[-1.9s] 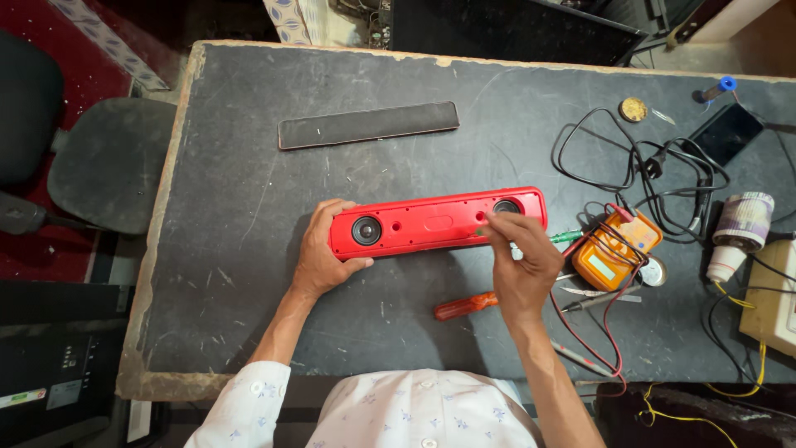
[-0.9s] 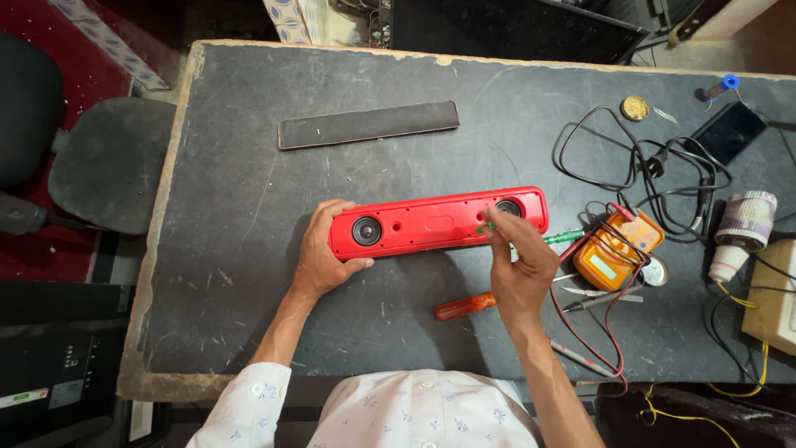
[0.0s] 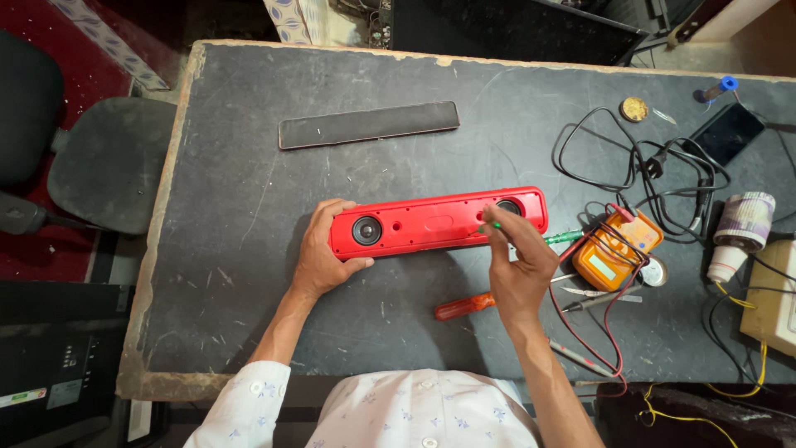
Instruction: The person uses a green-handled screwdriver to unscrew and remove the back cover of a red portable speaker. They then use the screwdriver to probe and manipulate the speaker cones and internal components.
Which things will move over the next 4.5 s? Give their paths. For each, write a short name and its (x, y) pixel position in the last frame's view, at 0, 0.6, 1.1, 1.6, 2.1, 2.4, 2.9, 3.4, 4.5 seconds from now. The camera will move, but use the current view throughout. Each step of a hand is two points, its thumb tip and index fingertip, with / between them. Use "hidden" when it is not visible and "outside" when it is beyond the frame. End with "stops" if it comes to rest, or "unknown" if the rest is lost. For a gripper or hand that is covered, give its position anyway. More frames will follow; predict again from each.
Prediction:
green-handled screwdriver: (490, 227) (529, 227) (522, 227) stops
right hand: (488, 226)/(492, 204) (528, 224)/(540, 203) (515, 224)/(525, 207) (513, 219)/(522, 202) (512, 219)/(523, 197) (504, 222)/(516, 204) (512, 220)/(523, 198) (503, 225)/(521, 208) (508, 224)/(523, 208)

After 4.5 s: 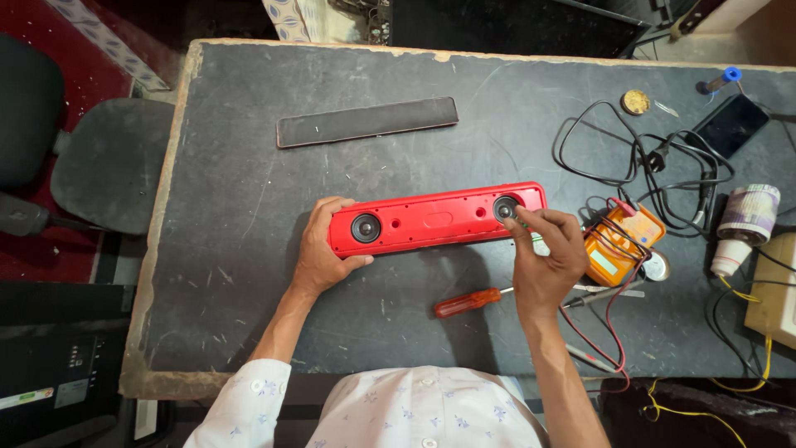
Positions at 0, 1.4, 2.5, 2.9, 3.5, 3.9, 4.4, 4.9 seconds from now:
green-handled screwdriver: (517, 220) (519, 220) (523, 223) (523, 221) (536, 198) (520, 185) (517, 185) (511, 185)
right hand: (507, 221)/(522, 205) (512, 221)/(527, 205) (519, 220)/(532, 196) (522, 223)/(533, 194) (539, 198)/(556, 167) (521, 182)/(532, 153) (506, 184)/(520, 163) (506, 184)/(513, 161)

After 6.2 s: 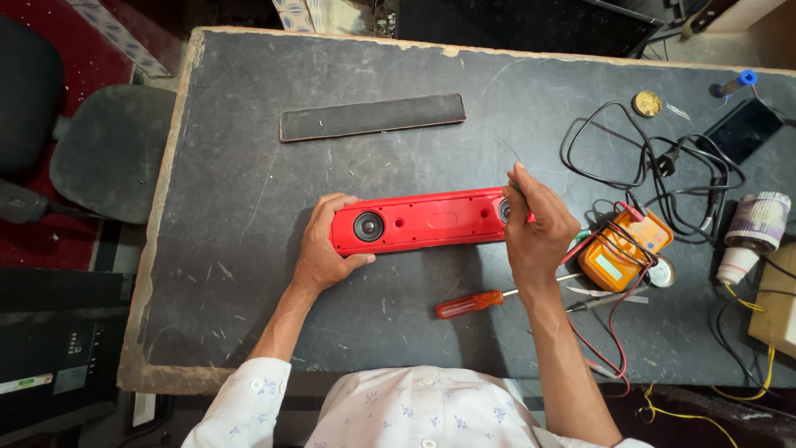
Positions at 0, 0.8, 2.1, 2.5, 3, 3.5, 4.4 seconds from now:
green-handled screwdriver: (515, 189) (516, 187) (517, 192) (523, 188) (526, 187) (529, 186) (554, 184)
left hand: (374, 258)/(352, 200) (373, 257)/(353, 201) (376, 258)/(353, 200) (376, 258)/(354, 199) (336, 405)/(444, 186) outside/(469, 183) (418, 255)/(414, 182)
right hand: (512, 185)/(518, 164) (513, 186)/(518, 162) (524, 188)/(525, 162) (513, 186)/(525, 166) (501, 209)/(515, 178) (518, 183)/(530, 168) (554, 179)/(573, 158)

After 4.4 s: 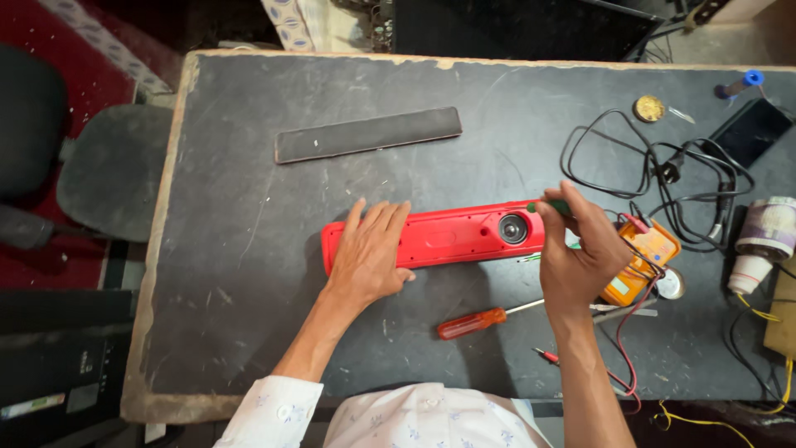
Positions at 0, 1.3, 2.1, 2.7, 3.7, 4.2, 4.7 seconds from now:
green-handled screwdriver: (545, 207) (555, 218) (521, 211) stops
right hand: (544, 201)/(563, 180) (544, 218)/(564, 198) (519, 210)/(527, 182) (516, 211)/(526, 187) (515, 210)/(524, 189) stops

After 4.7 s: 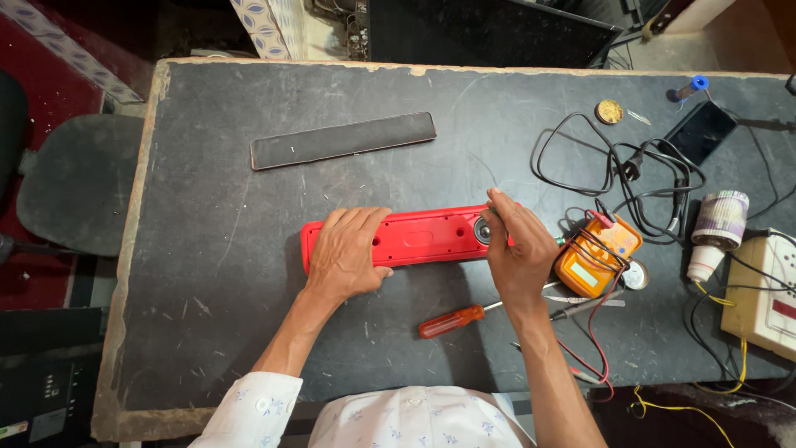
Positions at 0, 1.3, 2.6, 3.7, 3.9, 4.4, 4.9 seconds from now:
left hand: (390, 273)/(385, 210) (389, 272)/(386, 210) (391, 272)/(386, 210) (390, 271)/(387, 210) (390, 271)/(387, 209) (390, 272)/(387, 211) (421, 262)/(431, 203)

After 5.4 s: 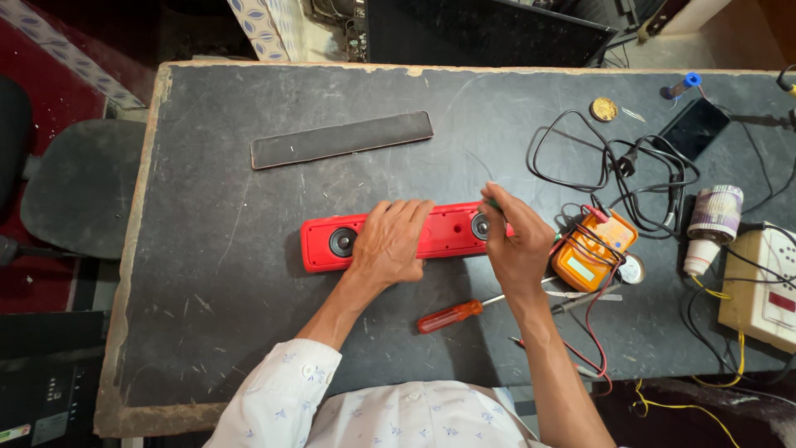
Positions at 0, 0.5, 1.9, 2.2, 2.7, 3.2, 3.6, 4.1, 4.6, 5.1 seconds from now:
green-handled screwdriver: (491, 204) (516, 223) (489, 218) (488, 214) stops
right hand: (486, 202)/(492, 182) (516, 220)/(530, 200) (486, 216)/(494, 193) (485, 213)/(492, 188) (479, 209)/(485, 184) (476, 207)/(485, 178) (482, 203)/(488, 176) (484, 209)/(487, 183) (476, 211)/(489, 188) (488, 209)/(496, 185)

